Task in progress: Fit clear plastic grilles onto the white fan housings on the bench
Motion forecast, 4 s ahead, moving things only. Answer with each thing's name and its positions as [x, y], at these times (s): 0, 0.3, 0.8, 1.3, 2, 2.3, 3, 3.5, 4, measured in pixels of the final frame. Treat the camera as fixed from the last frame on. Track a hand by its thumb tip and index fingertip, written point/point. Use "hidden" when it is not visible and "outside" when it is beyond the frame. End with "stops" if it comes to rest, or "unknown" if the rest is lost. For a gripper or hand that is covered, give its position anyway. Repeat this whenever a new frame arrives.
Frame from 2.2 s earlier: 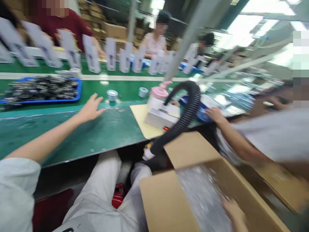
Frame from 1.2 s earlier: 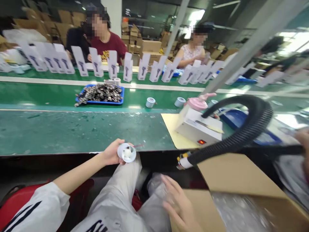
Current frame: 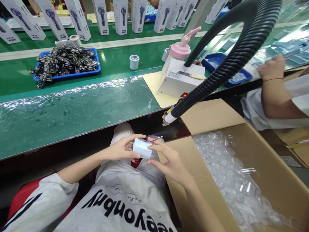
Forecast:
white fan housing: [142, 148] [143, 153] [143, 155] [145, 153] [160, 131] [160, 129] [155, 148] [151, 160] [149, 158]
clear plastic grille: [154, 151] [154, 157] [155, 156] [156, 155] [167, 136] [167, 134] [165, 153] [162, 163] [160, 161]
left hand: [141, 158]/[146, 137] [140, 170]/[151, 143] [137, 172]/[150, 145] [140, 167]/[151, 140] [155, 141]/[161, 125] [156, 136]/[160, 124] [148, 162]/[157, 131] [143, 177]/[160, 147] [146, 172]/[155, 148]
right hand: [148, 159]/[146, 149] [149, 165]/[149, 149] [151, 161]/[150, 148] [155, 153]/[152, 146] [169, 134]/[167, 130] [169, 130]/[166, 127] [169, 149]/[161, 144] [167, 150]/[156, 159] [161, 156]/[153, 160]

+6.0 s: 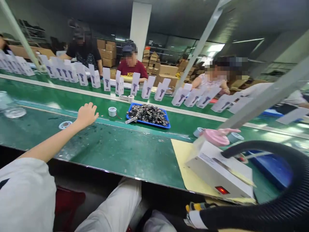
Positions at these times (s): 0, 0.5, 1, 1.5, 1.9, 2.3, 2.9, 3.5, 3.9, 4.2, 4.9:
white fan housing: [66, 126] [66, 126] [106, 170] outside outside outside outside [175, 221] [172, 217] outside outside
left hand: [99, 113]/[95, 109] [68, 129]/[75, 122] [110, 158]/[110, 165] outside outside outside/[155, 223] outside [173, 231]/[182, 210] [167, 227]/[175, 204] outside outside

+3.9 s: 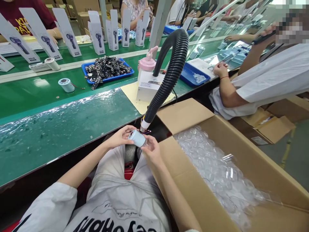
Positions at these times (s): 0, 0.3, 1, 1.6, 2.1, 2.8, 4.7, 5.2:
white fan housing: [138, 138] [132, 159] [131, 167] [131, 171] [130, 167] [132, 169] [100, 80] [100, 80]
clear plastic grille: [146, 143] [143, 160] [142, 168] [141, 172] [140, 168] [140, 171] hidden hidden
left hand: [135, 145]/[137, 130] [128, 173]/[137, 148] [126, 184]/[137, 155] [125, 188]/[137, 158] [128, 182]/[134, 156] [125, 183]/[134, 153] [24, 113]/[7, 110] [7, 151]/[2, 148]
right hand: [141, 147]/[144, 138] [138, 170]/[138, 156] [141, 167]/[138, 159] [141, 157]/[136, 166] [144, 172]/[133, 162] [137, 182]/[134, 164] unknown

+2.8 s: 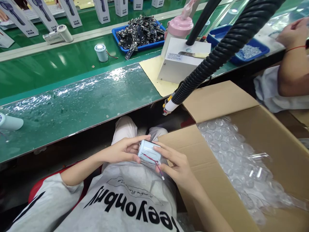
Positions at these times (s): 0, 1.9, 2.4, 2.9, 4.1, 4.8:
white fan housing: [150, 152] [133, 38] stops
white fan housing: [10, 122] [10, 122] [23, 124] [92, 124] [142, 142] [143, 147]
left hand: [143, 164]/[153, 137] [43, 86]/[28, 82] [35, 122]/[31, 119] [89, 114]/[95, 118] [141, 152]/[145, 132] [139, 163]/[150, 135]

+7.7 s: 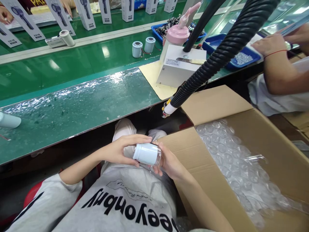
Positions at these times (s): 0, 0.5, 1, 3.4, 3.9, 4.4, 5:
white fan housing: [146, 153] [146, 151] [148, 154] [112, 54] stops
white fan housing: [9, 120] [9, 120] [9, 120] [9, 120] [4, 126] [90, 108] [141, 141]
left hand: [139, 169]/[153, 141] [143, 165]/[151, 140] [142, 169]/[153, 139] [57, 84]/[33, 72] [4, 112]/outside [84, 108]/[96, 107] [147, 150]/[145, 135]
right hand: [158, 140]/[148, 150] [161, 145]/[146, 153] [154, 165]/[150, 145] unknown

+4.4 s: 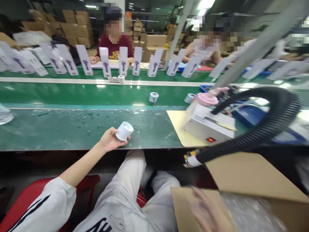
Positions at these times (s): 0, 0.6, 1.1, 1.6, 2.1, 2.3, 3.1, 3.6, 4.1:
white fan housing: [124, 131] [158, 181] [159, 186] [159, 190] [160, 194] [160, 194] [160, 196] [158, 190] [158, 196]
clear plastic grille: hidden [171, 192] [173, 193] [172, 200] [173, 201] [173, 201] [172, 205] [170, 199] [169, 204]
left hand: [121, 130]/[127, 131] [163, 195]/[164, 176] [156, 199]/[166, 179] [154, 207]/[169, 181] [153, 209]/[170, 184] [152, 209]/[170, 184] [151, 210]/[170, 186] [156, 202]/[163, 178] [151, 208]/[166, 182]

